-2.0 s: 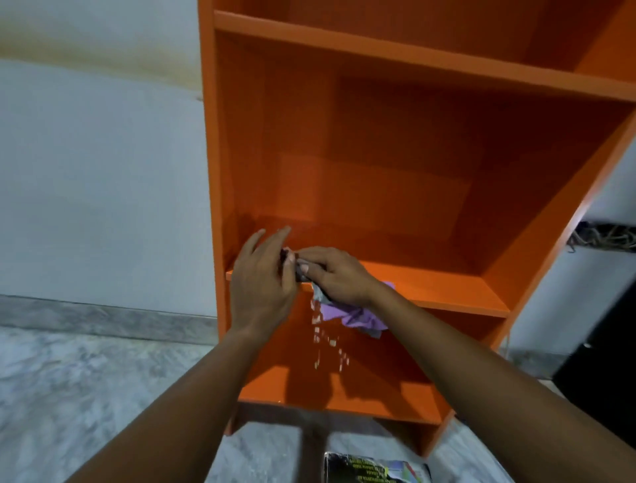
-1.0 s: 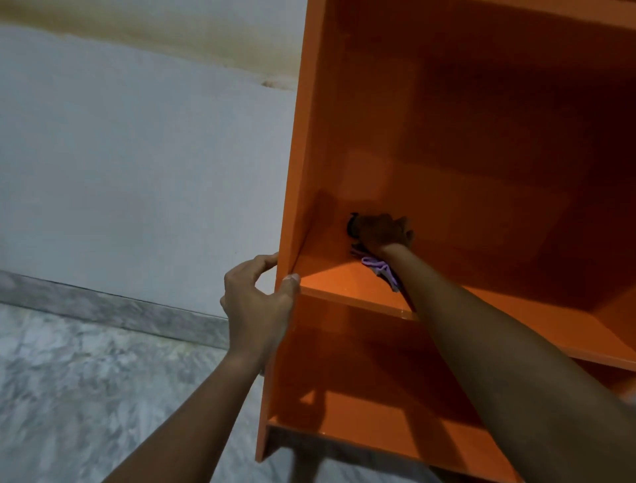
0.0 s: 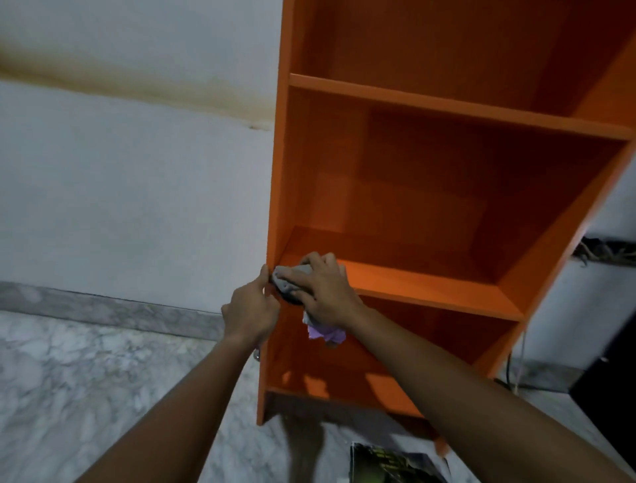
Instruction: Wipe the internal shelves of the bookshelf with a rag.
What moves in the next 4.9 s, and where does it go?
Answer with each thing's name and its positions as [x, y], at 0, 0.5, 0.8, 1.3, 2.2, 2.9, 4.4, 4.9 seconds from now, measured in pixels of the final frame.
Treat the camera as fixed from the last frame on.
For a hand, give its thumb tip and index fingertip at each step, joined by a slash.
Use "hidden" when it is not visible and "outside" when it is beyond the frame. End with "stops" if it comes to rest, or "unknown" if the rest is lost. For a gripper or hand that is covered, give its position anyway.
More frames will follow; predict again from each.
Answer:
purple and gray rag: [308, 299] [400, 305] [469, 321] [468, 277] [465, 343] [303, 323] [368, 369] [303, 390]
left hand: [275, 284]/[271, 263] [347, 334]/[341, 275] [376, 332]/[373, 279] [432, 278]/[420, 272] [398, 317]/[399, 278] [277, 319]/[281, 265] [338, 395]/[333, 368] [294, 400]/[291, 393]
right hand: [292, 287]/[277, 269] [404, 295]/[407, 286] [484, 299]/[482, 297] [464, 256]/[454, 253] [474, 298]/[477, 305] [294, 305]/[284, 269] [357, 344]/[366, 330] [298, 376]/[293, 364]

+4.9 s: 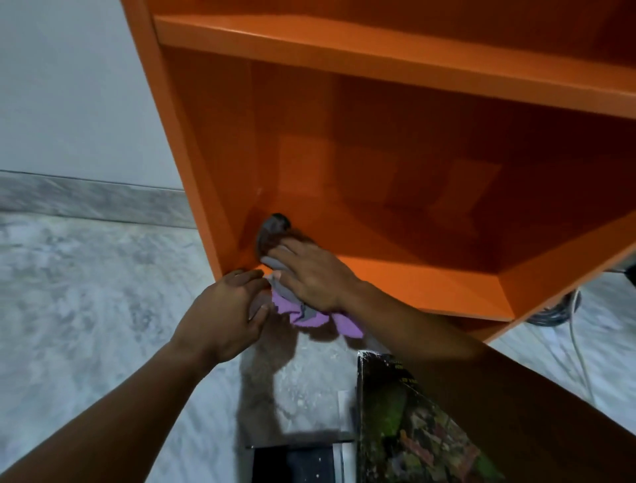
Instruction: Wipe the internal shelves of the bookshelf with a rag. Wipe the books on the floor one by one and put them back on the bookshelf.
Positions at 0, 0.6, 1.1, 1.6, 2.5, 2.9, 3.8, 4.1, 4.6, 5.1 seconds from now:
purple and gray rag: [288, 289] [295, 233] [267, 267] [257, 296] [502, 327] outside outside [581, 468] outside outside
worn black and green Misteri magazine: [417, 438] [417, 438] [417, 438] [417, 438] [417, 438] [416, 471] outside outside outside outside
left hand: [270, 306]/[267, 295] [230, 267]/[215, 263] [229, 273]/[227, 261] [259, 315]/[239, 311] [405, 389]/[381, 350] outside outside outside outside outside
right hand: [278, 271]/[271, 253] [286, 183]/[285, 190] [239, 220]/[253, 213] [260, 308]/[253, 277] [510, 331]/[508, 311] [530, 475]/[525, 462] outside/[529, 463] outside/[553, 422] outside outside/[617, 397]

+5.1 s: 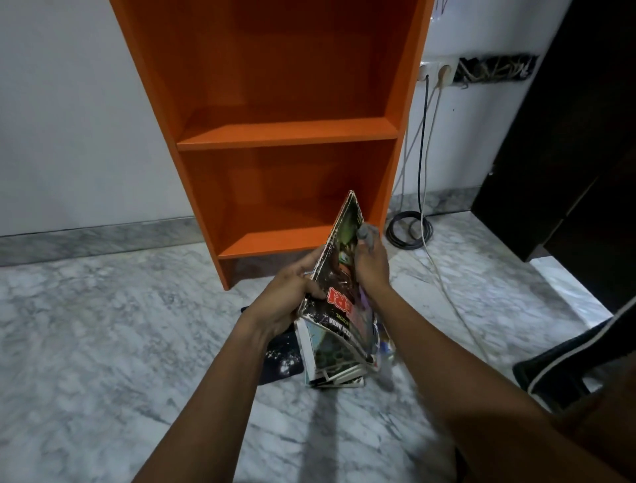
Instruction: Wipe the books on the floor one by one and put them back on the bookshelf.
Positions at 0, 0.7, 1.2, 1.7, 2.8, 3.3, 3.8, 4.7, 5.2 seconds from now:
purple and gray rag: [368, 244] [389, 287] [313, 284] [333, 244] [338, 255] [293, 283] [338, 252] [318, 144] [226, 122]
worn black and green Misteri magazine: [340, 281] [325, 244] [285, 233] [317, 278] [272, 251] [266, 225] [273, 218] [237, 87] [180, 47]
left hand: [321, 300]/[336, 249] [280, 267]/[287, 234] [300, 222]/[303, 229] [303, 224]/[329, 231] [248, 244]/[225, 266] [253, 226]/[283, 230] [256, 190]/[281, 198] [190, 110]/[182, 68] [177, 82]/[160, 50]
right hand: [358, 241]/[357, 232] [353, 259]/[353, 255] [315, 298]/[298, 274] [318, 226]/[331, 202] [310, 243]/[312, 234] [258, 257]/[264, 225] [325, 204]/[319, 216] [298, 97]/[309, 106] [199, 92]/[208, 94]

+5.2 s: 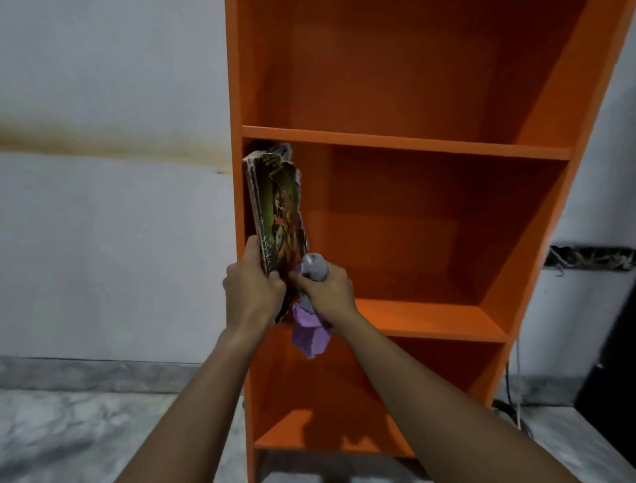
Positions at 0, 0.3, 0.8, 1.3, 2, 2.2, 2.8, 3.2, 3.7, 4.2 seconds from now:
purple and gray rag: [311, 307] [290, 316] [286, 316] [315, 342] outside outside outside outside outside outside
worn black and green Misteri magazine: [278, 224] [267, 229] [267, 227] [286, 257] stops
left hand: [274, 271]/[267, 243] [264, 274]/[261, 278] [265, 282]/[262, 295] [279, 345]/[266, 345] outside outside outside outside outside outside
right hand: [291, 275]/[299, 277] [276, 283]/[280, 280] [271, 279]/[278, 282] [303, 301]/[311, 297] outside outside outside outside outside/[415, 470] outside

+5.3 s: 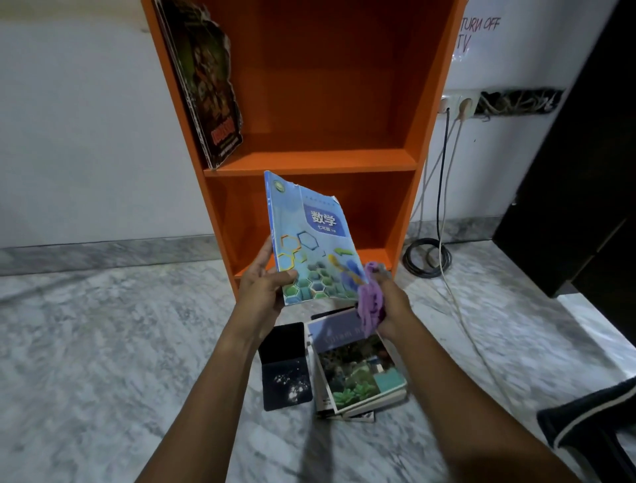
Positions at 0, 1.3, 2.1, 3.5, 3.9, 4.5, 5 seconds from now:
purple and gray rag: [372, 297] [375, 308] [312, 274] [252, 161] [247, 163] [339, 265] [374, 379]
blue math textbook: [313, 241] [303, 262] [264, 220] [184, 56] [177, 59] [255, 177] [255, 177]
left hand: [298, 274]/[283, 234] [278, 237]/[305, 232] [277, 222]/[295, 223] [210, 122]/[204, 124] [210, 137]/[202, 143] [307, 254]/[301, 247] [347, 400]/[345, 403]
right hand: [372, 272]/[361, 281] [340, 250]/[335, 255] [301, 260]/[302, 233] [222, 130]/[232, 134] [220, 131]/[230, 125] [335, 216]/[336, 221] [370, 375]/[368, 361]

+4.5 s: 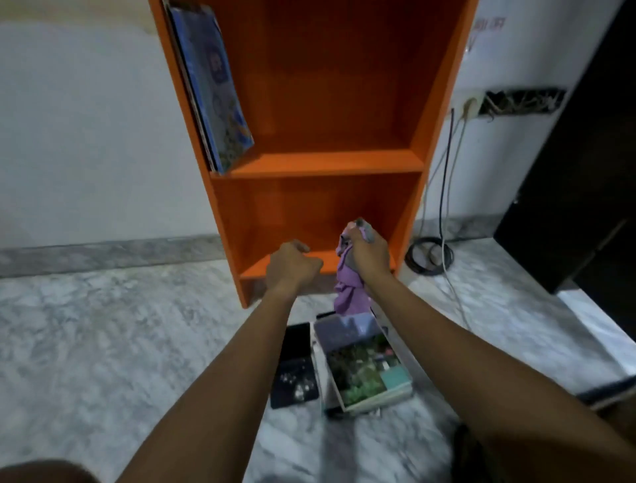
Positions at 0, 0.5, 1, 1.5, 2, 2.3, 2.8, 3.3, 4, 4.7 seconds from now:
purple and gray rag: [350, 271] [384, 384] [377, 385] [366, 372] [391, 314] [390, 333] [329, 329] [392, 285] [336, 294] [387, 322]
Kolam Hias garden book: [362, 361] [364, 360] [370, 351] [367, 342] [405, 350] [390, 342] [331, 316] [399, 359] [357, 300] [355, 265]
left hand: [318, 261]/[312, 253] [358, 406]/[356, 409] [354, 393]/[347, 371] [347, 375]/[353, 349] [367, 363]/[384, 327] [355, 356]/[371, 323] [322, 349]/[334, 325] [358, 356]/[376, 318] [326, 321]/[334, 283] [313, 290]/[304, 274]
right hand: [346, 223]/[346, 227] [379, 379]/[377, 365] [371, 384]/[368, 379] [357, 363]/[350, 345] [393, 286]/[388, 283] [391, 304]/[379, 306] [332, 335]/[319, 318] [386, 256]/[380, 247] [333, 306]/[323, 283] [363, 283]/[364, 270]

